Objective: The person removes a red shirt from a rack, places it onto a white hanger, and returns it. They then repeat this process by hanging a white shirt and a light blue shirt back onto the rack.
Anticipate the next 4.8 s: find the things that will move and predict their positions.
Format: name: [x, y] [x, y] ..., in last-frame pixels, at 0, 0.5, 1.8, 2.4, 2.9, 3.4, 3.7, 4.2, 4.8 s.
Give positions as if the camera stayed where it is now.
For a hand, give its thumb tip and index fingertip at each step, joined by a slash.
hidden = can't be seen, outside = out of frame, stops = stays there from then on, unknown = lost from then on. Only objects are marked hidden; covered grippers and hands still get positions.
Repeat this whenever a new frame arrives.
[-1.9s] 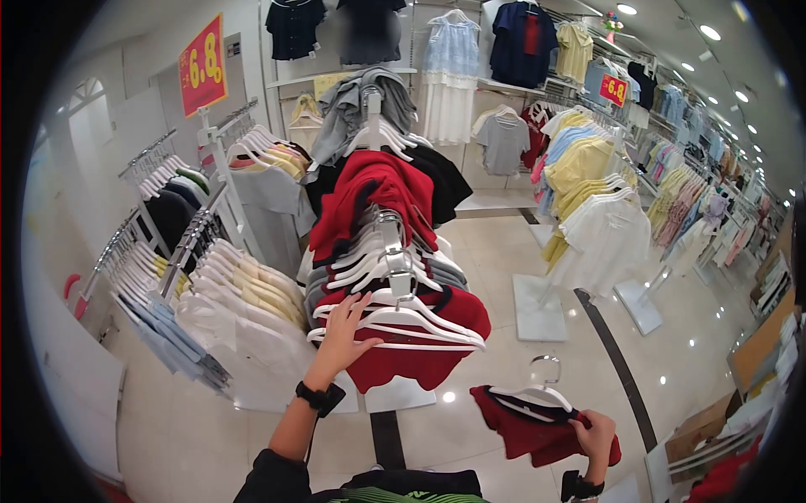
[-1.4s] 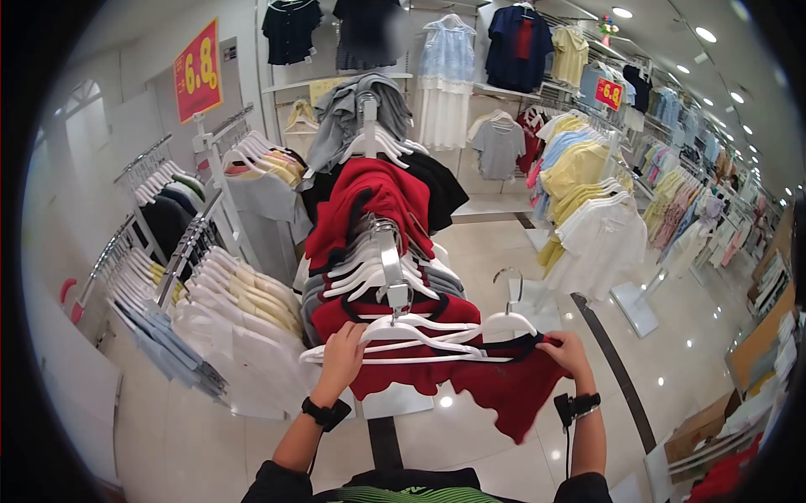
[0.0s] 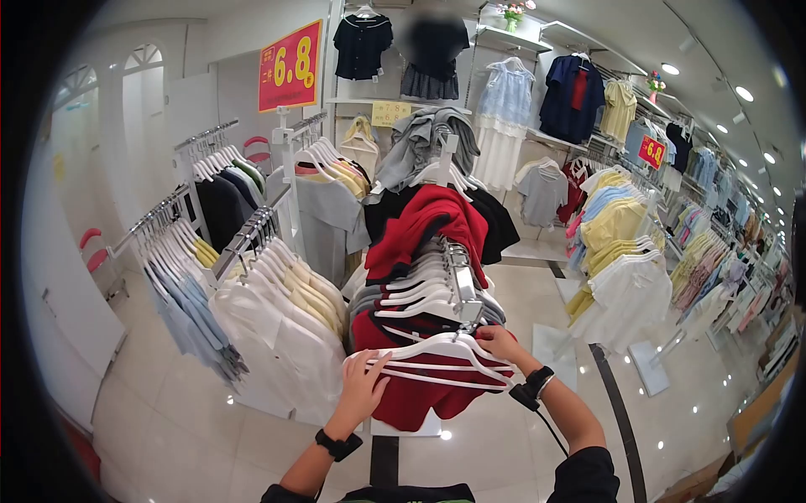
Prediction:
red shirt with navy trim on white hanger: [426, 375] [391, 344] stops
red shirt with navy trim: [428, 219] [428, 219] [462, 198] [524, 167] [591, 226] [525, 341] [492, 399] [384, 447] [391, 411]
left hand: [387, 379]/[390, 356] [289, 423]/[285, 405] [297, 420]/[300, 414] [307, 413]/[308, 403] [319, 417]/[322, 409] [430, 441]/[426, 385] [384, 393]/[397, 387] [392, 399]/[400, 398] [349, 407]/[314, 353]
right hand: [473, 343]/[477, 344] [486, 240]/[489, 221] [502, 129]/[500, 128] [585, 87]/[577, 80] [649, 100]/[631, 92] [600, 209]/[567, 192] [599, 302]/[584, 304] [381, 429]/[387, 394] [433, 382]/[426, 360]

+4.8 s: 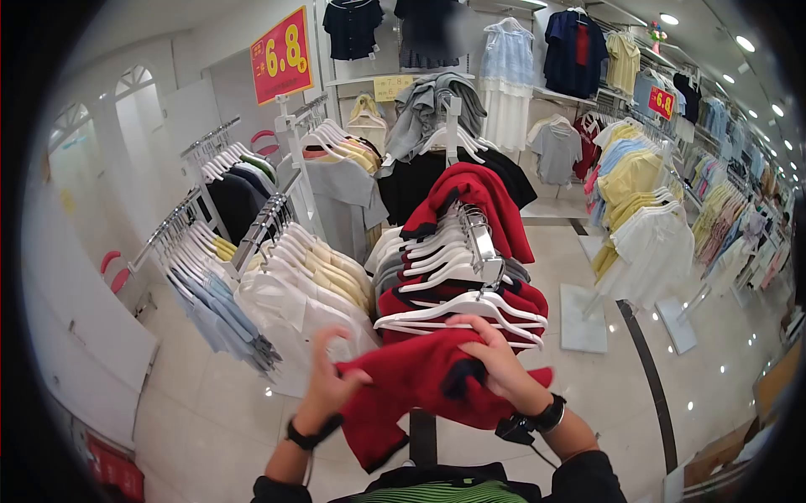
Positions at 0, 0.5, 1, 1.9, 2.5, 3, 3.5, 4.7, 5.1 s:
red shirt with navy trim: [422, 381] [452, 372] [406, 361] [420, 377] [433, 407] [456, 401] [440, 409] [424, 422] [472, 397]
white plastic hanger: [463, 312] [463, 312] [463, 312] [463, 312] [463, 312] [463, 312] [463, 312] [626, 371] [529, 408]
left hand: [377, 379]/[338, 327] [418, 343]/[430, 328] [399, 326]/[419, 313] [408, 319]/[418, 305] [434, 443]/[416, 384] [395, 407]/[406, 389] [375, 401]/[386, 390] [392, 405]/[400, 396] [455, 389]/[464, 377]
right hand: [459, 345]/[450, 324] [461, 350]/[461, 316] [390, 391]/[398, 379] [415, 433]/[422, 407] [443, 379]/[434, 372] [478, 393]/[475, 390] [539, 355]/[539, 359] [644, 384]/[651, 386] [547, 415]/[556, 416]

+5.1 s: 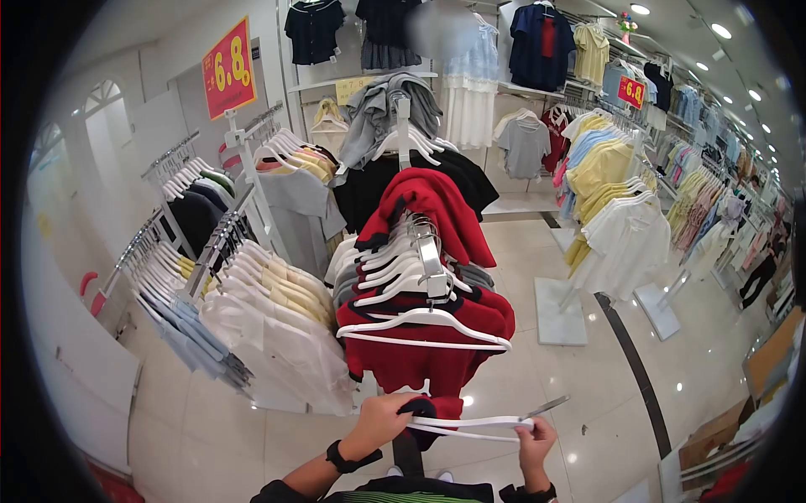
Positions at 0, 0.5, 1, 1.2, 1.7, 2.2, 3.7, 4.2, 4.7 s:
red shirt with navy trim: [431, 415] [431, 436] [379, 435] [351, 430] [387, 416] [369, 423] [333, 413] [358, 421] [375, 429]
white plastic hanger: [491, 425] [442, 425] [466, 425] [425, 432] [475, 408] [430, 408] [371, 395] [336, 395] [361, 414]
left hand: [412, 408]/[421, 395] [406, 420]/[414, 405] [350, 409]/[355, 396] [401, 416]/[404, 403] [352, 375]/[358, 365] [400, 394]/[409, 379] [355, 398]/[352, 372] [317, 405]/[310, 384] [338, 428]/[330, 412]
right hand: [515, 428]/[525, 428] [456, 426]/[470, 424] [492, 422]/[497, 417] [430, 433]/[438, 427] [508, 402]/[519, 398] [434, 412]/[453, 407] [391, 431]/[373, 421] [449, 413]/[451, 407] [430, 395]/[447, 369]

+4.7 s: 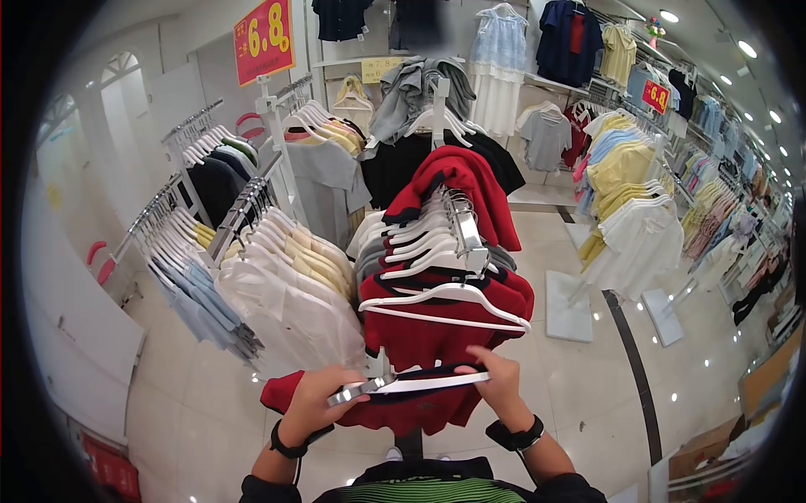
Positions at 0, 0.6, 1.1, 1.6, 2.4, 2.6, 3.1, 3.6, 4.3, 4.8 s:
red shirt with navy trim: [403, 402] [429, 406] [424, 406] [434, 402] [454, 394] [467, 392] [582, 410] [516, 338] [466, 344] [427, 328]
white plastic hanger: [397, 385] [441, 380] [417, 369] [449, 376] [473, 366] [488, 353] [587, 378] [520, 295] [482, 299] [455, 275]
white plastic hanger: [448, 301] [448, 301] [448, 301] [448, 301] [448, 301] [448, 301] [455, 319] [394, 389] [368, 397] [381, 383]
left hand: [368, 401]/[361, 383] [370, 387]/[367, 370] [364, 384]/[364, 380] [409, 384]/[413, 368] [442, 366]/[432, 358] [445, 358]/[435, 331] [436, 316]/[430, 310] [370, 399]/[361, 399] [342, 408]/[335, 406] [354, 388]/[349, 385]
right hand: [456, 371]/[476, 345] [474, 383]/[485, 371] [492, 391]/[500, 361] [490, 390]/[498, 382] [526, 386]/[534, 377] [529, 385]/[536, 383] [607, 406]/[623, 412] [557, 326]/[574, 332] [525, 318]/[539, 321] [488, 304]/[497, 304]

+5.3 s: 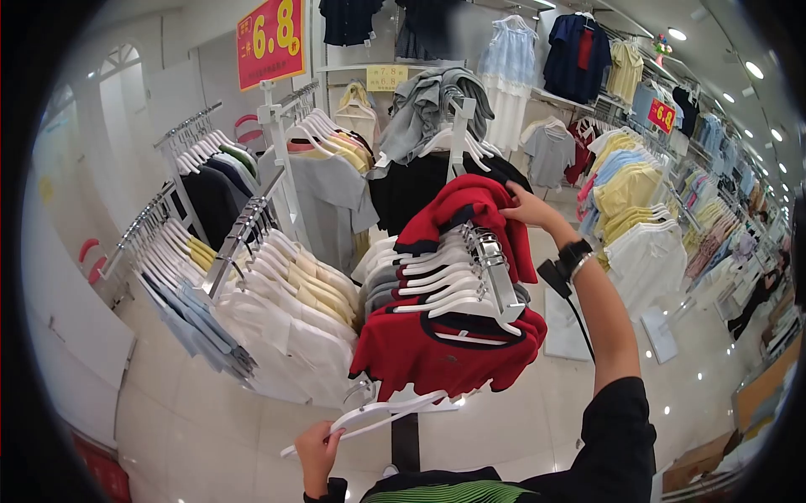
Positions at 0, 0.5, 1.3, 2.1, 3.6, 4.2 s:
red shirt with navy trim: [472, 207] [525, 158] [450, 232] [490, 426] [414, 456] [420, 427]
white plastic hanger: [370, 415] [357, 413] [370, 433] [380, 406] [443, 433] [417, 390]
left hand: [342, 431]/[335, 431] [328, 433]/[324, 433] [346, 451]/[341, 451] [361, 425]/[354, 410] [410, 468]/[426, 458] [428, 436]/[424, 418]
right hand: [500, 211]/[505, 186] [589, 107]/[577, 87] [451, 167]/[422, 159] [481, 480]/[453, 464] [470, 436]/[460, 417] [420, 435]/[418, 420]

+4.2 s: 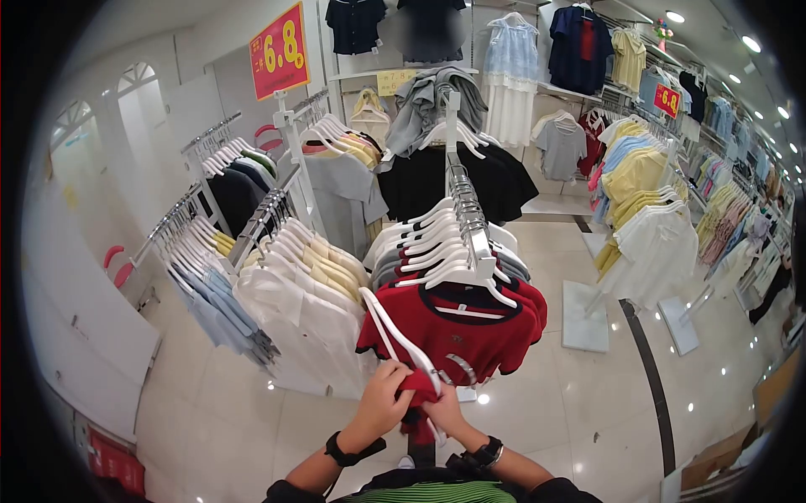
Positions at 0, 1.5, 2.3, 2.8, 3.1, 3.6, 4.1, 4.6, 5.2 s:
red shirt with navy trim: [418, 396] [436, 396] [463, 423] [467, 412] [473, 399] [478, 403] [468, 416] [409, 398] [396, 389]
white plastic hanger: [413, 355] [414, 364] [457, 372] [511, 361] [511, 358] [499, 351] [488, 372] [521, 416] [474, 404]
left hand: [414, 391]/[411, 373] [425, 394]/[439, 371] [453, 419]/[445, 373] [427, 376]/[433, 368] [427, 361]/[433, 352] [465, 402]/[467, 367] [425, 384]/[440, 371] [405, 370]/[412, 356] [458, 405]/[470, 389]
right hand: [414, 398]/[413, 383] [450, 389]/[447, 393] [461, 409]/[459, 400] [505, 404]/[511, 392] [505, 392]/[511, 383] [491, 379]/[489, 384] [497, 405]/[496, 387] [557, 425]/[558, 424] [458, 409]/[460, 406]

